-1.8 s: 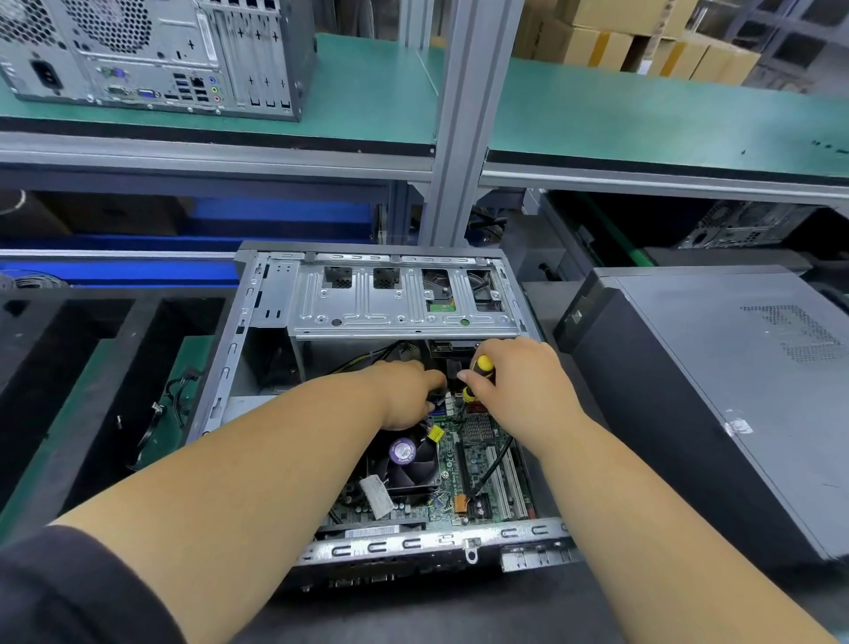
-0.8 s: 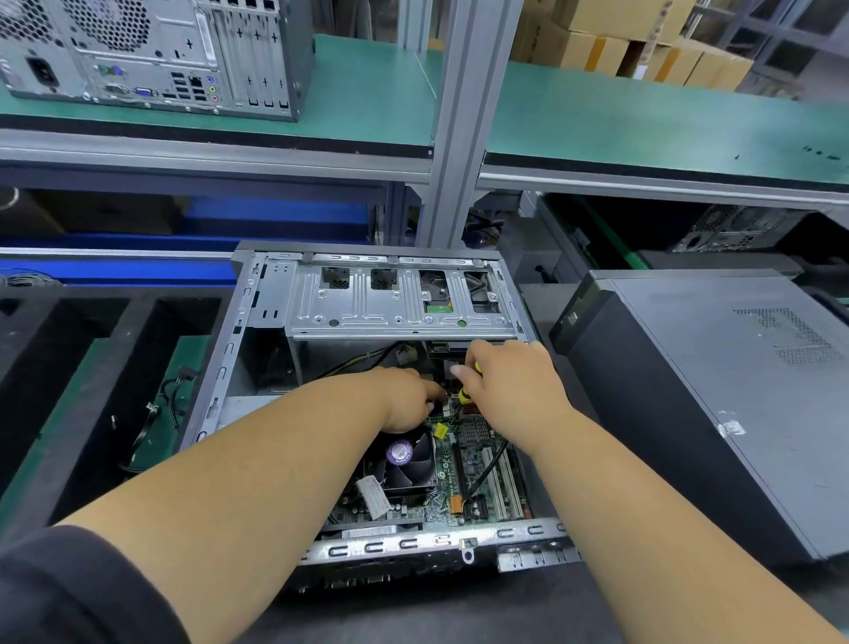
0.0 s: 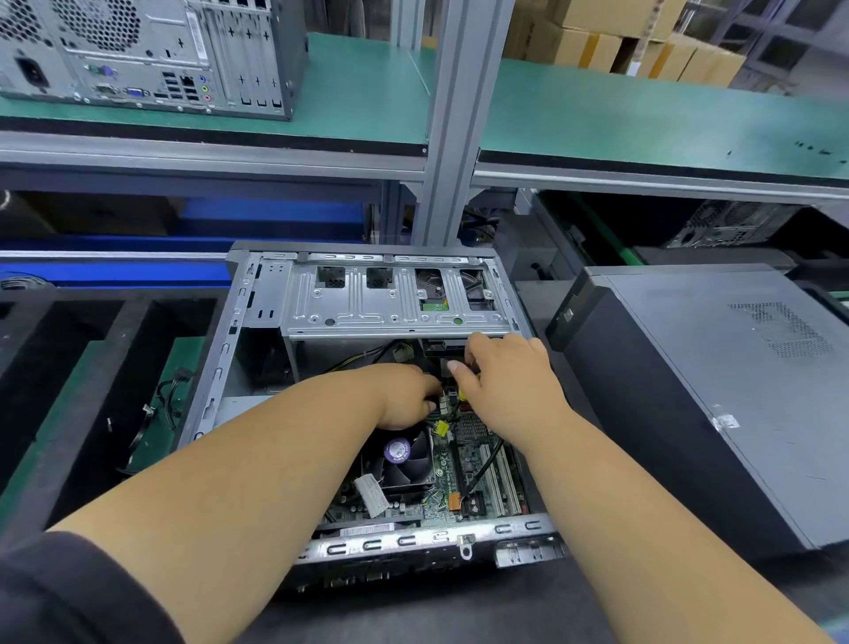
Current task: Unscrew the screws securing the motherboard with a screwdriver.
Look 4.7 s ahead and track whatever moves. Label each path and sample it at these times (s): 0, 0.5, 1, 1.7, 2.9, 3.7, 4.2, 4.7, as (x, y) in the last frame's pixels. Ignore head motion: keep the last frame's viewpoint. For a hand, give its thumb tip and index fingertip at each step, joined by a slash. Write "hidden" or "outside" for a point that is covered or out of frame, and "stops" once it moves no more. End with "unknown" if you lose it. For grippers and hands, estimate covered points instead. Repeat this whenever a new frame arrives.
left hand: (435, 403)/(439, 387) (383, 383)/(372, 385) (349, 398)/(348, 391) (447, 420)/(434, 375) (444, 418)/(449, 403) (441, 416)/(447, 402) stops

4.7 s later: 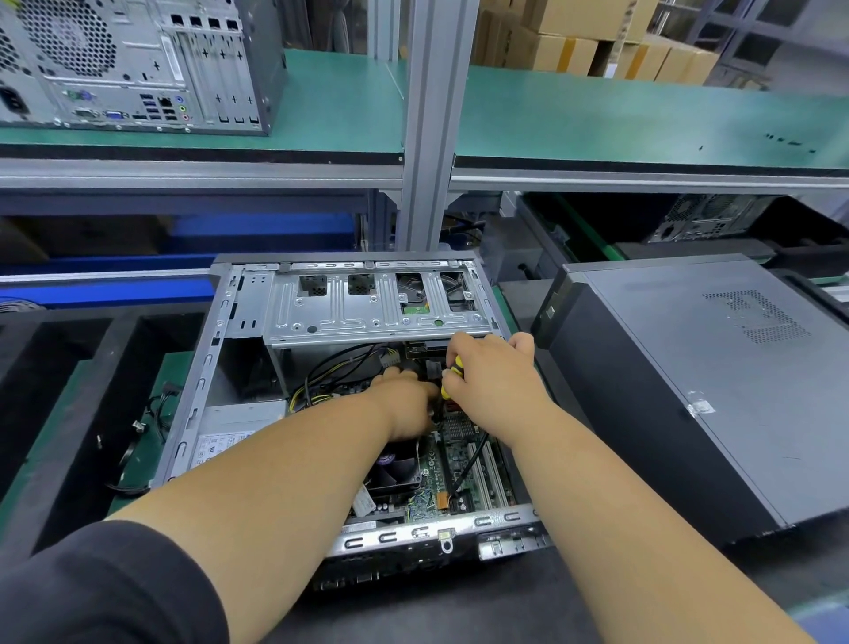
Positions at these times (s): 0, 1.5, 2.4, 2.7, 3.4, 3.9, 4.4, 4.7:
yellow and black screwdriver: (450, 381) (351, 347) (351, 346) (412, 351) (478, 379) (476, 366) (484, 338) (487, 334)
black cable with connector: (471, 462) (471, 462) (471, 462) (471, 462) (471, 462) (486, 446) (434, 381) (447, 401)
left hand: (427, 421)/(436, 398) (126, 400)/(137, 404) (131, 407)/(150, 397) (314, 373)/(327, 368) (434, 412)/(449, 395) (469, 435)/(472, 445) (398, 369)/(394, 392) (422, 395)/(421, 401)
right hand: (450, 361)/(453, 360) (378, 326)/(370, 329) (368, 329)/(363, 333) (413, 335)/(415, 341) (467, 369)/(470, 364) (473, 354)/(473, 354) (486, 323)/(483, 322) (484, 316)/(488, 318)

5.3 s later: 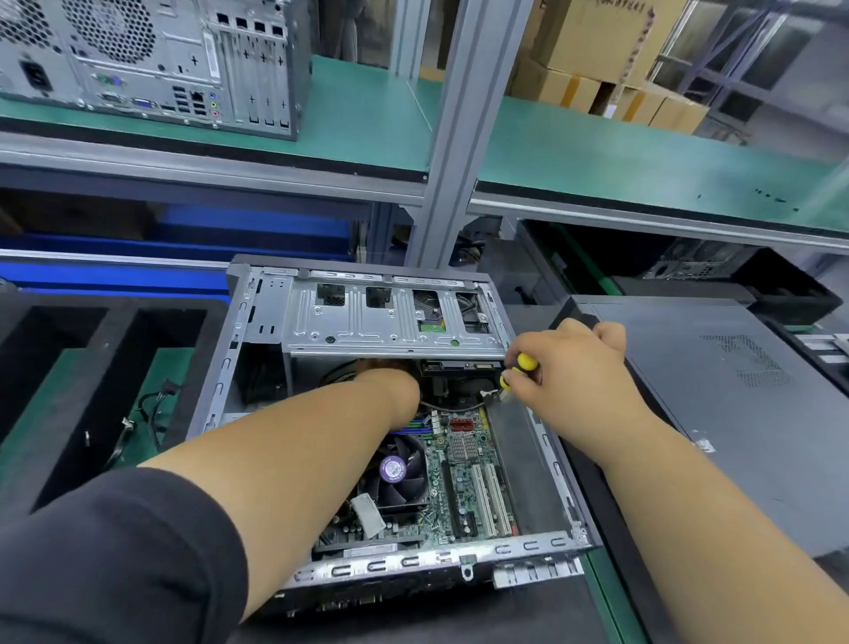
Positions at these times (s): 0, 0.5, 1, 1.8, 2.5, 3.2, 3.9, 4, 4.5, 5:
yellow and black screwdriver: (512, 376) (483, 396) (493, 413) (494, 412) (497, 413) (495, 413) (485, 412) (483, 407) hidden hidden
left hand: (397, 403)/(393, 410) (416, 404)/(411, 406) (456, 425)/(453, 428) (458, 444)/(480, 427) (456, 447)/(486, 428) (458, 452)/(485, 426) (465, 455)/(473, 416) stops
right hand: (508, 363)/(516, 367) (475, 391)/(474, 380) (489, 407)/(486, 398) (492, 403)/(487, 395) (496, 402)/(490, 396) (503, 401)/(496, 395) (463, 394)/(487, 386) (474, 392)/(482, 383) (478, 394)/(481, 374) (462, 394)/(481, 381)

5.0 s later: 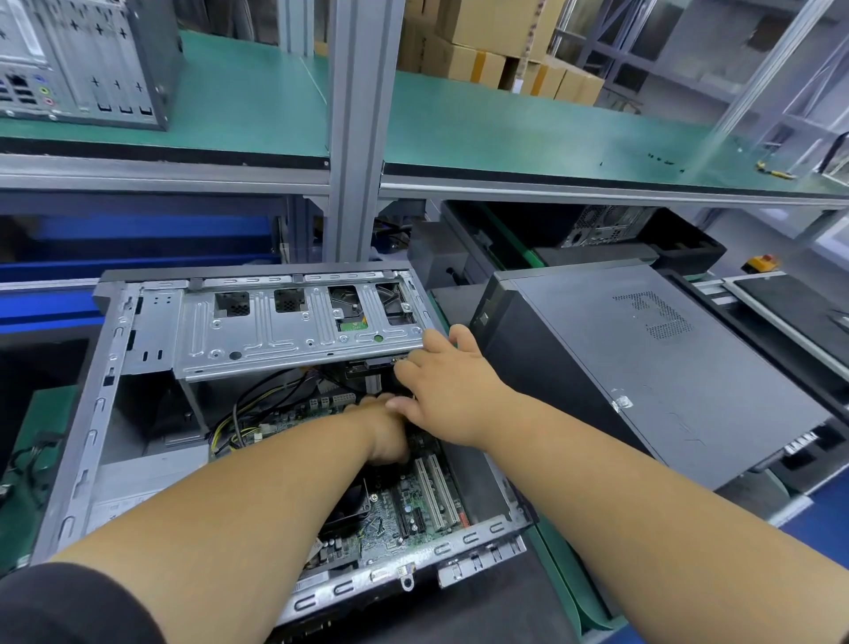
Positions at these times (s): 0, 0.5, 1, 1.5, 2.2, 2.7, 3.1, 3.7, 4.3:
right hand: (390, 391)/(410, 374) (394, 389)/(407, 375) (415, 393)/(404, 374) (399, 389)/(410, 370) (407, 396)/(412, 373) (392, 399)/(408, 381) (398, 392)/(413, 377) (412, 386)/(401, 371) (418, 401)/(405, 382)

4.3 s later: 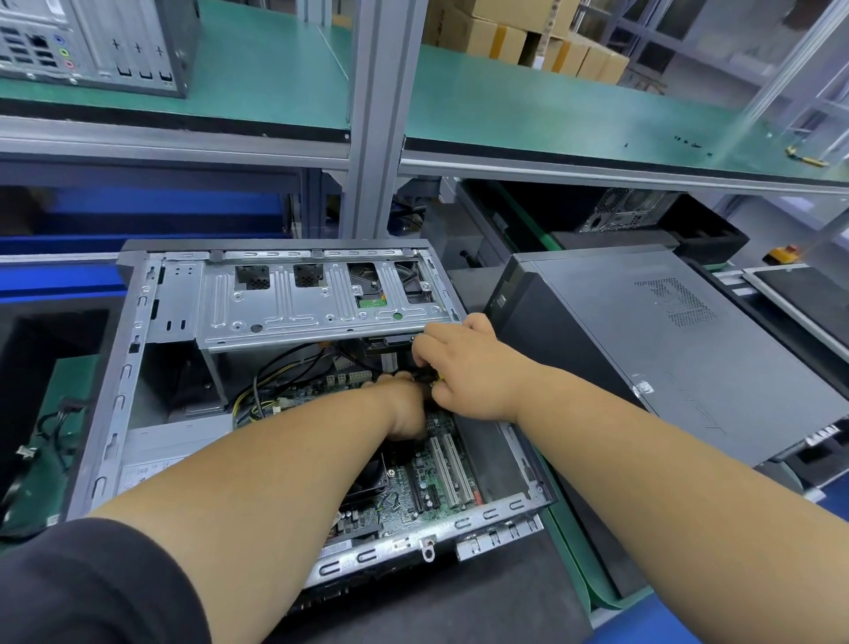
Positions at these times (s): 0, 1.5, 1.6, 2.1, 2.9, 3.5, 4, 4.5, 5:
left hand: (418, 429)/(419, 393) (419, 428)/(433, 395) (420, 430)/(434, 396) (418, 432)/(418, 390) (417, 434)/(414, 389) (420, 436)/(432, 394) (420, 432)/(418, 389) (420, 431)/(435, 392) (421, 429)/(439, 395)
right hand: (436, 380)/(423, 361) (446, 367)/(431, 358) (445, 367)/(430, 358) (424, 377)/(429, 360) (418, 378)/(425, 355) (438, 381)/(405, 347) (414, 377)/(427, 360) (447, 371)/(429, 356) (455, 362)/(439, 354)

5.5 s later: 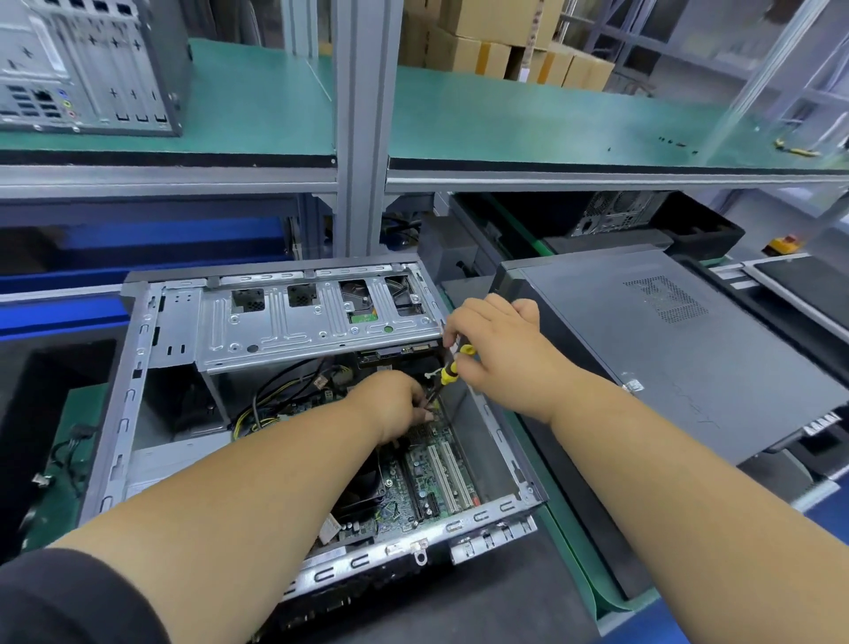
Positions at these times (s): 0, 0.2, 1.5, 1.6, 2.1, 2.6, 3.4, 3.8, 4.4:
yellow and black screwdriver: (452, 369) (466, 354) (280, 384) (275, 393) (281, 404) (279, 409) (277, 411) (271, 410) (268, 418)
left hand: (430, 416)/(416, 414) (417, 405)/(403, 414) (16, 479)/(29, 483) (107, 435)/(118, 437) (245, 411)/(263, 414) (247, 407)/(245, 426) (247, 407)/(250, 423) (247, 403)/(241, 424) (239, 404)/(249, 409)
right hand: (463, 352)/(448, 343) (486, 332)/(476, 323) (277, 370)/(276, 373) (269, 381)/(270, 385) (267, 403)/(273, 399) (266, 402)/(270, 397) (265, 407)/(267, 399) (251, 403)/(283, 391) (268, 411)/(257, 397)

